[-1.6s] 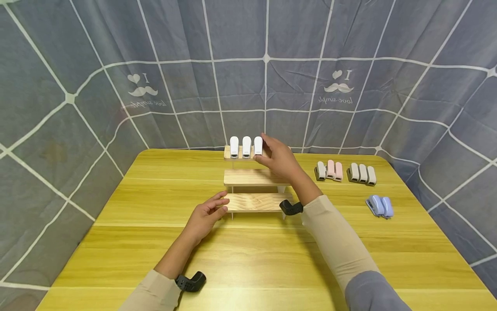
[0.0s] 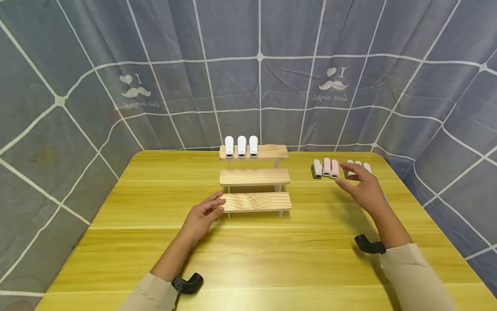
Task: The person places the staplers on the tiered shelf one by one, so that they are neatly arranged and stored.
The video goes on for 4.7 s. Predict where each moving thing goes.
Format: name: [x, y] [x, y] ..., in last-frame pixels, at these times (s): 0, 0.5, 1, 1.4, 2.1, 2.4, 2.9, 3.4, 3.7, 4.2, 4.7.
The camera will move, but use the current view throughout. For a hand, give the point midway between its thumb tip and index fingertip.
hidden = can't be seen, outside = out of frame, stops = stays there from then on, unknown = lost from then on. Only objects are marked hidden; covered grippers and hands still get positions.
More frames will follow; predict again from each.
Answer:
blue stapler: [383, 203] [383, 203] [383, 203] [383, 202] [385, 206] [385, 206] [388, 198] [373, 187] [359, 179] [333, 170] [308, 159]
right hand: [336, 173] [374, 193] [381, 199] [378, 200] [381, 205] [381, 204] [386, 196] [371, 182] [357, 176] [330, 168] [305, 157]

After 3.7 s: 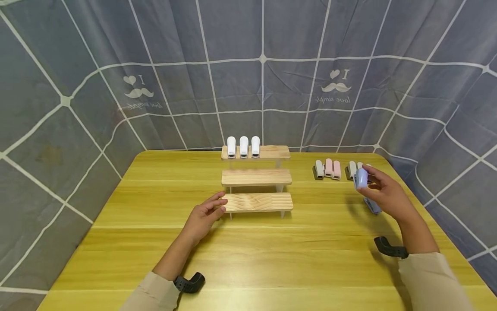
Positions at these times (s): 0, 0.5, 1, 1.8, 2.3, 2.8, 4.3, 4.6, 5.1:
blue stapler: [361, 180] [335, 171] [310, 160] [280, 146] [269, 145] stops
right hand: [359, 177] [332, 169] [307, 157] [277, 144] [265, 143] [263, 145] [333, 170] [359, 187] [371, 197]

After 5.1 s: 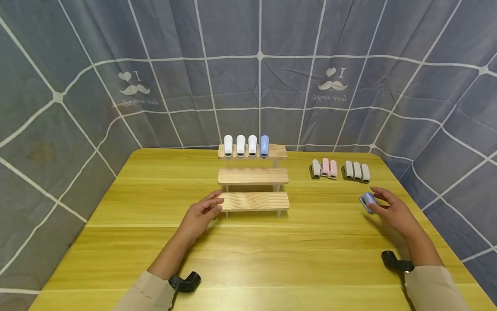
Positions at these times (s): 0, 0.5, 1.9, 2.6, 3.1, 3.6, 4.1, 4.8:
blue stapler: [367, 202] [369, 202] [361, 198] [335, 189] [323, 182] [311, 168] [297, 154] [279, 145]
right hand: [367, 196] [366, 200] [358, 196] [333, 187] [321, 181] [309, 167] [295, 153] [277, 143]

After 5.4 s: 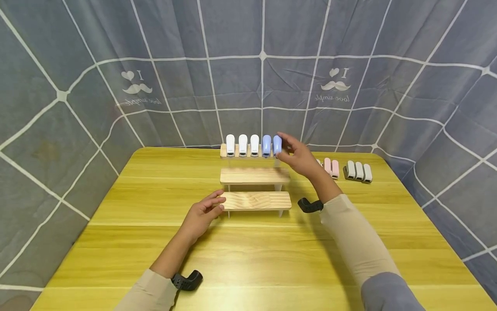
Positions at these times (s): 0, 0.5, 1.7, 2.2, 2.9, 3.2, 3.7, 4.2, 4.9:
right hand: [275, 143] [276, 143] [333, 158] [332, 164] [330, 165] [330, 167] [332, 170] stops

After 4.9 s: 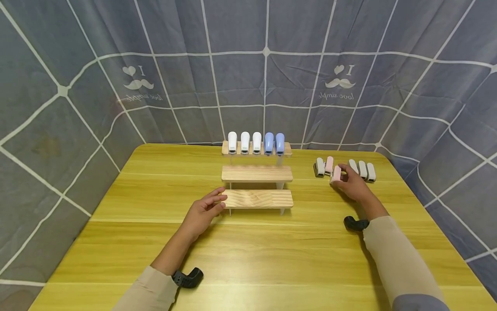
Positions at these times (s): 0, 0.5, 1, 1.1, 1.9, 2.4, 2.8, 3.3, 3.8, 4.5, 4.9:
pink stapler: [335, 175] [335, 176] [333, 172] [332, 172] [313, 167] [293, 168] [276, 168] [256, 173] [240, 173] [230, 171] [230, 170]
right hand: [333, 173] [334, 173] [331, 170] [330, 170] [310, 165] [290, 166] [272, 168] [251, 171] [234, 171] [225, 169] [225, 170]

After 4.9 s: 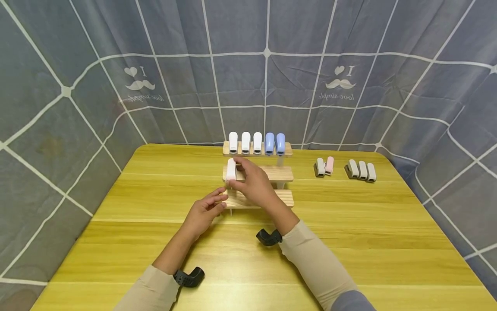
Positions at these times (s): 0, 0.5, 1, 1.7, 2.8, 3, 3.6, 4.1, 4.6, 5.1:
right hand: [226, 170] [227, 169] [227, 168] [232, 169] [325, 164] stops

